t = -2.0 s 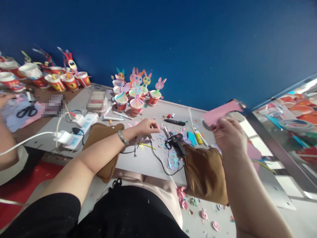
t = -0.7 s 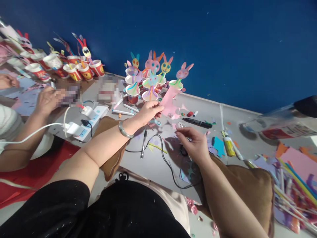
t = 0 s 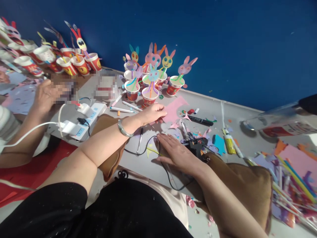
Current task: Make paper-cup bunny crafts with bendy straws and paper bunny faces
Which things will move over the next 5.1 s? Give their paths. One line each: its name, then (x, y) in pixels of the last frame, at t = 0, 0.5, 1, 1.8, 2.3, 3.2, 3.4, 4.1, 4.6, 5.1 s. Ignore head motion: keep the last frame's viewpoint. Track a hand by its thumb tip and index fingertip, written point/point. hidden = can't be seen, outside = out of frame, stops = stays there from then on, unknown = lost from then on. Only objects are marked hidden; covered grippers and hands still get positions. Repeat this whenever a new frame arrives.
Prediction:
pink paper sheet with cut-outs: (173, 109) (167, 130) (165, 133) (169, 121) (172, 107) (173, 111) (172, 116) (164, 133) stops
black hot glue gun: (197, 145) (197, 145) (192, 146) (202, 140) (199, 144) stops
thin yellow strip: (153, 151) (153, 151) (153, 151) (153, 151) (153, 151) (138, 147) stops
left hand: (166, 113)/(164, 115) (157, 126)/(156, 127) (155, 129)/(159, 129) (159, 118)/(161, 118) (163, 108)/(163, 109) (163, 111)/(163, 111) (162, 114)/(162, 114) (157, 128)/(160, 130) (157, 132)/(159, 134) (156, 126)/(157, 127)
right hand: (156, 160)/(154, 137) (167, 149)/(166, 146) (196, 153)/(202, 153) (176, 145)/(179, 140) (153, 163)/(153, 135) (136, 132)/(148, 115) (134, 142)/(146, 121) (160, 161)/(157, 154) (158, 158)/(154, 155) (151, 157)/(156, 139)

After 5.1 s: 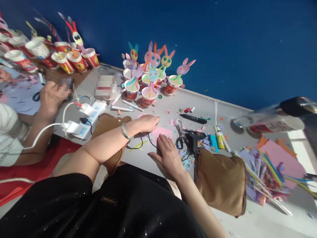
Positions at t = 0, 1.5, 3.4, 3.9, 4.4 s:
black hot glue gun: (195, 139) (196, 138) (198, 127) stops
black-handled scissors: (180, 140) (180, 140) (182, 147) (181, 152) (181, 152)
left hand: (155, 124)/(156, 126) (157, 145)/(158, 145) (146, 140)/(148, 139) (160, 149)/(163, 141) unknown
right hand: (150, 153)/(155, 136) (191, 141)/(196, 140) (182, 135)/(185, 139) (182, 127)/(183, 124) (175, 125)/(175, 123)

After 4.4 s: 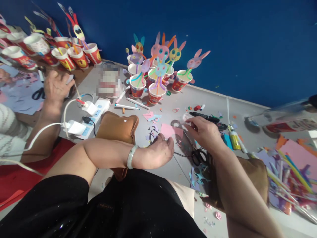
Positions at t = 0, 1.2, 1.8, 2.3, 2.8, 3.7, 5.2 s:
clear tape roll: (187, 118) (168, 130) (168, 129) (177, 129) (190, 123) (171, 129) (169, 129)
right hand: (186, 124)/(184, 122) (170, 134)/(170, 126) (170, 134)/(170, 128) (172, 135)/(173, 122) (178, 128)/(185, 118) (168, 134)/(169, 123) (172, 131)/(169, 125)

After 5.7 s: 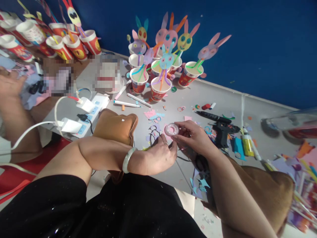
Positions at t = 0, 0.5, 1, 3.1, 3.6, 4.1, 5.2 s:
right hand: (173, 135)/(172, 123) (172, 135)/(172, 126) (172, 135)/(172, 125) (179, 135)/(178, 127) (177, 137)/(177, 125) (176, 136)/(174, 126) (172, 134)/(172, 127)

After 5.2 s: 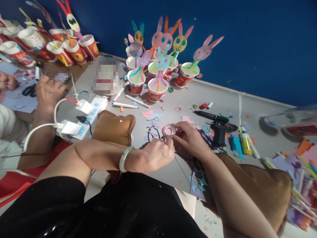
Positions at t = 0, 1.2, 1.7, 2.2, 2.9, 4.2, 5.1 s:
left hand: (165, 146)/(167, 140) (159, 136)/(164, 133) (161, 133)/(161, 136) (161, 132)/(161, 135) (161, 135)/(161, 137) (161, 139)/(169, 133) (162, 138)/(169, 133)
right hand: (170, 134)/(170, 127) (173, 135)/(172, 127) (174, 135)/(170, 126) (174, 134)/(170, 126) (175, 134)/(171, 126) (180, 137)/(179, 124) (192, 182)/(191, 181)

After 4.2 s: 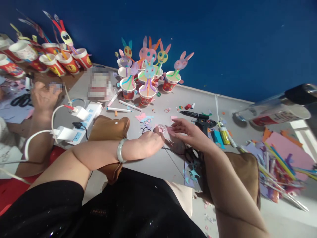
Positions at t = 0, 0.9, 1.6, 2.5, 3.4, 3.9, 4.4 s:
brown cushion: (238, 177) (238, 177) (238, 177) (221, 178) (217, 177) (205, 179) (205, 179)
right hand: (171, 134)/(169, 123) (185, 173)/(184, 173) (184, 168)/(184, 168) (211, 143)/(209, 144) (211, 139)/(211, 139) (144, 127)/(134, 128) (136, 129)/(132, 130)

